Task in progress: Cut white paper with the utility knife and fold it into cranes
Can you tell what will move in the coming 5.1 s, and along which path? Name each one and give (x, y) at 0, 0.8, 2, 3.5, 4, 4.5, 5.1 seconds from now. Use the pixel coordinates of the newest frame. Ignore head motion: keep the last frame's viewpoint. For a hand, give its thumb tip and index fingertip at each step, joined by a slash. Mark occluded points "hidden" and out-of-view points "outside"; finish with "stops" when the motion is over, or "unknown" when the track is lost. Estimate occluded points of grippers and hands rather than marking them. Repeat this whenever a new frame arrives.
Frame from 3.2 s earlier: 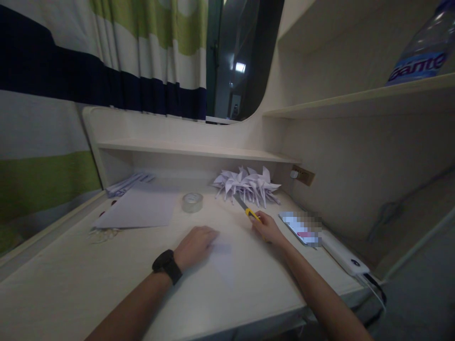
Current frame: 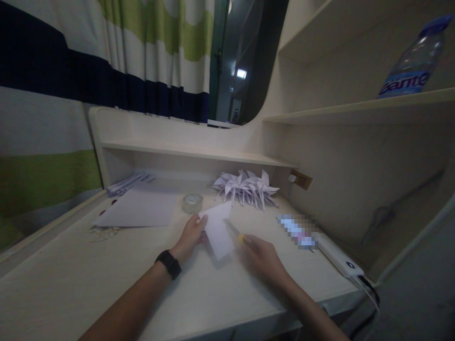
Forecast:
yellow utility knife: (242, 238) (244, 248) (246, 254) (236, 261) (256, 263) (256, 263) (235, 257)
folded white paper: (218, 230) (225, 230) (228, 249) hidden (221, 256) (220, 257) (217, 254)
left hand: (210, 216)/(209, 219) (218, 226)/(221, 224) (227, 267)/(233, 247) unknown
right hand: (245, 246)/(239, 240) (242, 250)/(237, 247) (246, 256)/(241, 251) (237, 265)/(235, 262) unknown

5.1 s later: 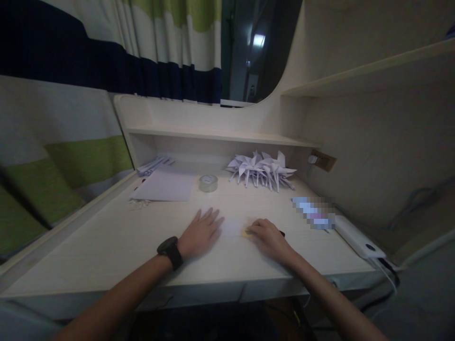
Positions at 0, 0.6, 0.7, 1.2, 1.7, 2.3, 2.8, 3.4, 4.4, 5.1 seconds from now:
yellow utility knife: (247, 231) (245, 232) (245, 232) (245, 232) (250, 237) (256, 239) (257, 240) (257, 241) (258, 240) (267, 216)
folded white paper: (230, 226) (231, 228) (231, 228) (231, 227) (233, 229) (232, 228) (230, 230) (229, 232) (221, 231) (227, 218)
left hand: (221, 231)/(225, 219) (222, 233)/(228, 220) (221, 233)/(228, 221) (220, 232)/(228, 221) (220, 231)/(228, 221) (224, 238)/(225, 221) (225, 239)/(227, 218) (223, 245)/(223, 225) (223, 222)/(223, 223) (215, 215)/(225, 213)
right hand: (254, 236)/(247, 232) (248, 235)/(243, 232) (248, 236)/(243, 232) (249, 236)/(243, 232) (253, 241)/(247, 238) (260, 241)/(254, 238) (260, 243)/(255, 239) (259, 243)/(255, 239) (261, 242)/(256, 239) (267, 216)/(262, 216)

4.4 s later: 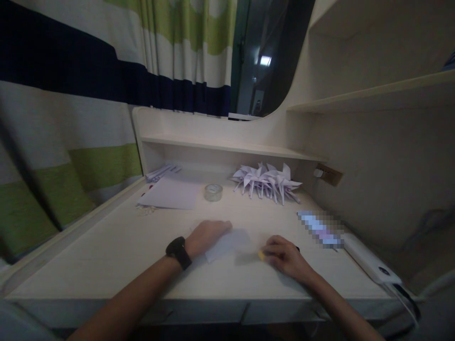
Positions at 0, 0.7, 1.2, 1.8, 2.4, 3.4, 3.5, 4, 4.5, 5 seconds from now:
yellow utility knife: (263, 255) (272, 229) (262, 224) (256, 219) (249, 225) (243, 230) (243, 231) (248, 228) stops
folded white paper: (225, 243) (232, 230) (229, 222) (227, 224) (230, 223) stops
left hand: (227, 233)/(227, 235) (219, 226)/(229, 224) (217, 222)/(222, 220) (217, 222)/(220, 223) (218, 221)/(222, 219) (221, 230)/(229, 224) stops
right hand: (266, 257)/(260, 253) (273, 230)/(267, 230) (265, 225)/(260, 224) (260, 222)/(254, 218) (248, 228)/(244, 227) (246, 232)/(246, 226) (246, 232)/(246, 225) (248, 232)/(249, 223) stops

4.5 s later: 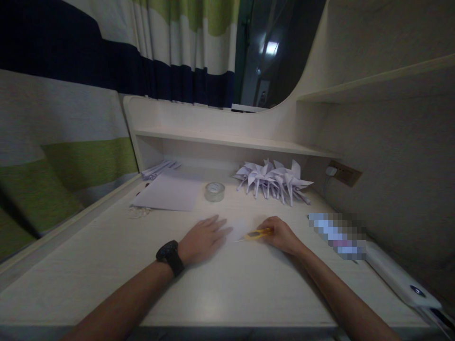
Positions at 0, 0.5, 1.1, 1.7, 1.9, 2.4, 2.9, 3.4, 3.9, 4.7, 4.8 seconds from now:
yellow utility knife: (258, 233) (256, 234) (254, 235) (254, 234) (254, 234) (253, 239) (251, 242) (250, 243) (246, 246) (244, 250) (240, 251)
right hand: (260, 237)/(257, 231) (257, 237)/(255, 231) (255, 239)/(253, 233) (257, 237)/(254, 232) (256, 238)/(253, 233) (254, 243)/(253, 237) (252, 245)/(249, 238) (254, 246)/(246, 238) (252, 248)/(246, 241) (248, 253)/(243, 247) (246, 254)/(242, 246)

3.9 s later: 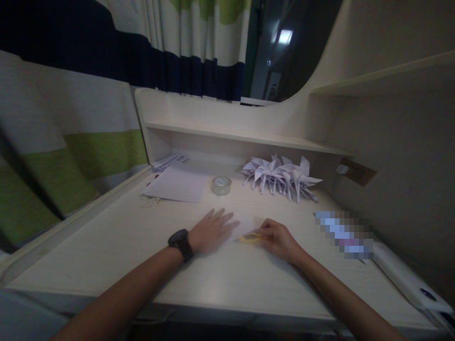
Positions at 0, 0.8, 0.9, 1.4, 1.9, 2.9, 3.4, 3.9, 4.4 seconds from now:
yellow utility knife: (252, 239) (249, 242) (246, 243) (258, 251) (291, 228) (295, 227) (294, 226) (294, 226) (307, 236)
folded white paper: (240, 227) (241, 228) (240, 228) (240, 231) (242, 223) (161, 220) (157, 225) (152, 231) (152, 231)
left hand: (231, 233)/(240, 223) (231, 234)/(240, 224) (231, 235)/(239, 224) (232, 236)/(238, 221) (239, 243)/(243, 229) (160, 240)/(184, 231) unknown
right hand: (257, 242)/(251, 234) (253, 246)/(248, 240) (251, 247)/(248, 239) (261, 256)/(257, 248) (295, 233)/(295, 228) (298, 233)/(297, 228) (298, 233)/(296, 227) (299, 233)/(296, 225) (249, 201)/(244, 200)

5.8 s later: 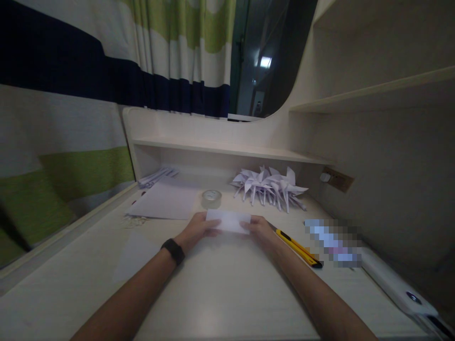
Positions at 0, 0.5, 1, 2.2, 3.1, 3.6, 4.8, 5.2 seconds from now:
white paper strip: (228, 223) (224, 214) (224, 218) (229, 217) (237, 241) (235, 239) (230, 234) (230, 234)
left hand: (222, 221)/(224, 218) (220, 219)/(221, 214) (225, 221)/(221, 203) (222, 215)/(219, 204) (230, 227)/(230, 219) (227, 229)/(225, 229) (224, 225)/(227, 226) (225, 228)/(227, 225)
right hand: (241, 223)/(238, 222) (240, 231)/(240, 206) (241, 219)/(238, 218) (241, 219)/(246, 216) (231, 228)/(228, 232) (239, 235)/(241, 238) (241, 231)/(237, 226) (237, 226)/(235, 224)

